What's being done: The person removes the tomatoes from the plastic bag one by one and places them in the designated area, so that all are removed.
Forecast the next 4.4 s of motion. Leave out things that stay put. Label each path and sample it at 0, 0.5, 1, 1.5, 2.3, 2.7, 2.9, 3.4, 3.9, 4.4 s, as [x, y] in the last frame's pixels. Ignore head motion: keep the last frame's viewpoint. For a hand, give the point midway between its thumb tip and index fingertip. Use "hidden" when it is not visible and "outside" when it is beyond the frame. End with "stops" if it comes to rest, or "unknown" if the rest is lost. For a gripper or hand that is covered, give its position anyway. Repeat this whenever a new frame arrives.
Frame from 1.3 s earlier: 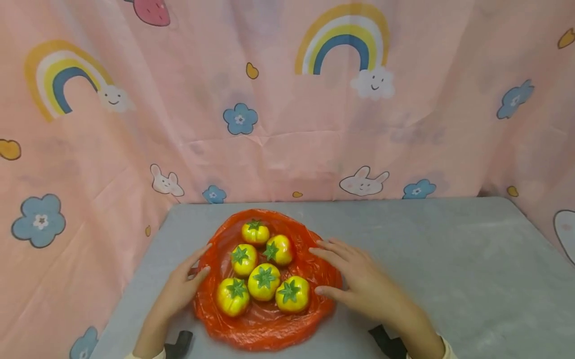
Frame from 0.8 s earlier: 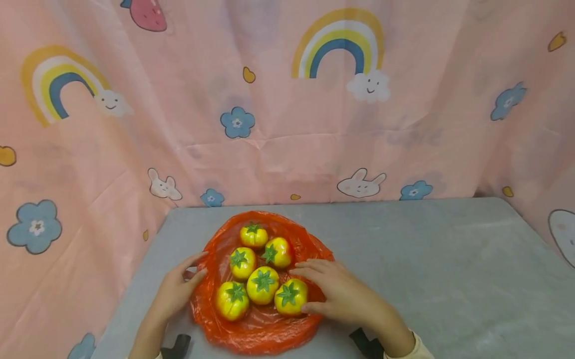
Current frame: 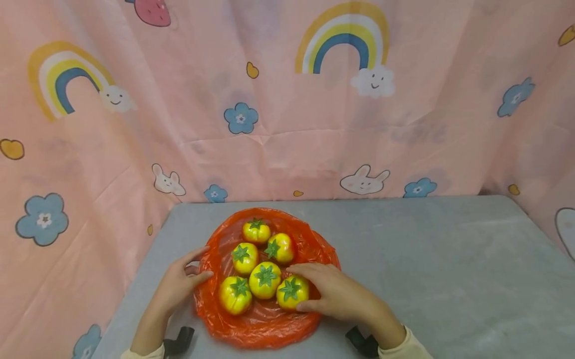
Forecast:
yellow-red tomato: [293, 292] [292, 293] [293, 294] [293, 296] [293, 282] [304, 269] [316, 259] [330, 254] [349, 238] [359, 241]
right hand: [298, 287] [297, 290] [300, 291] [301, 294] [302, 281] [312, 267] [321, 259] [338, 251] [358, 239] [369, 241]

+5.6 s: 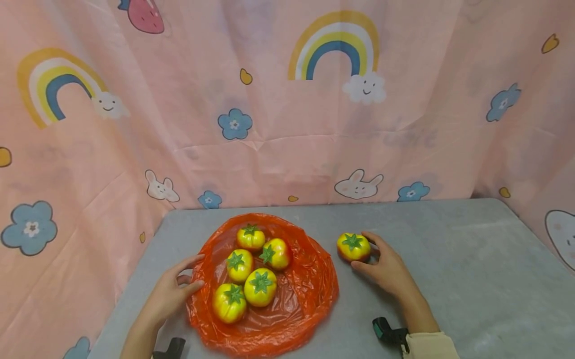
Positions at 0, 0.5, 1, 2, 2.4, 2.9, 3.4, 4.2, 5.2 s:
yellow-red tomato: [276, 254] [276, 254] [276, 254] [276, 254] [276, 254] [276, 254] [275, 255] [272, 260] [297, 283]
right hand: [364, 247] [363, 246] [365, 245] [314, 251] [284, 273] [292, 255] [284, 251] [282, 256] [303, 279]

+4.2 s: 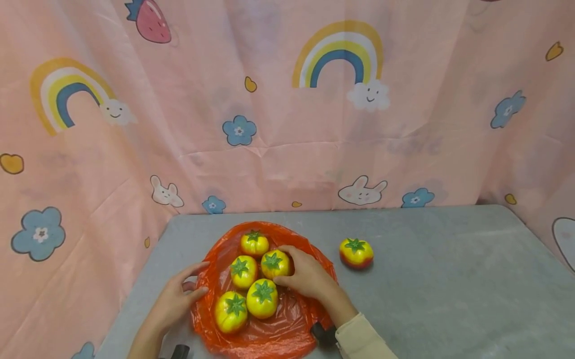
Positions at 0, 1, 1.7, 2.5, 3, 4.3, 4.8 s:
yellow-red tomato: [276, 265] [301, 289] [322, 287] [349, 271] [366, 261] [394, 252] [390, 253]
right hand: [285, 261] [307, 285] [326, 285] [355, 267] [371, 257] [403, 247] [400, 249]

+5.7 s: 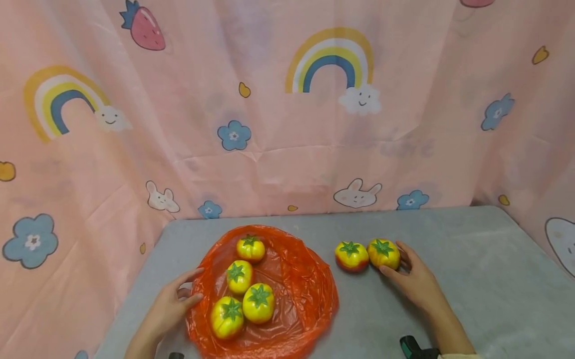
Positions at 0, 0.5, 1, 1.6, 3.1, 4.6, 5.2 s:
yellow-red tomato: [259, 303] [259, 303] [259, 303] [259, 303] [260, 313] [275, 310] [275, 314]
right hand: [395, 251] [396, 252] [390, 247] [308, 270] [267, 311] [291, 306] [286, 308]

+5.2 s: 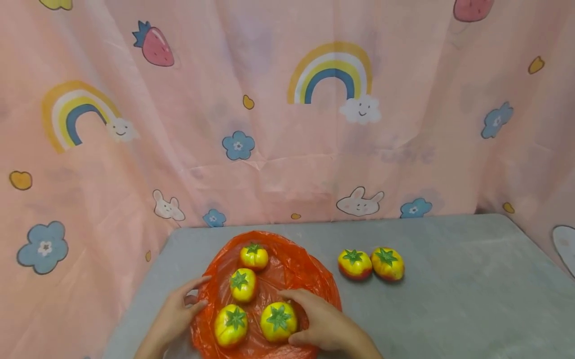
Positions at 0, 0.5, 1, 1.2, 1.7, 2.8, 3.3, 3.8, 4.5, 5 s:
yellow-red tomato: [279, 322] [279, 323] [281, 316] [286, 310] [308, 303] [347, 279] [367, 268] [393, 255] [417, 253] [421, 262]
right hand: [289, 316] [286, 321] [289, 312] [294, 307] [316, 299] [354, 276] [375, 265] [402, 251] [429, 249] [433, 256]

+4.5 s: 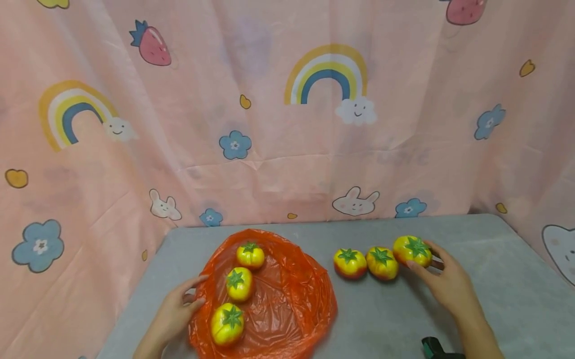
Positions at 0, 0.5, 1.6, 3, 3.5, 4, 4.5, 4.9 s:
right hand: [423, 248] [427, 255] [428, 256] [424, 256] [424, 255] [364, 252] [273, 295] [244, 314]

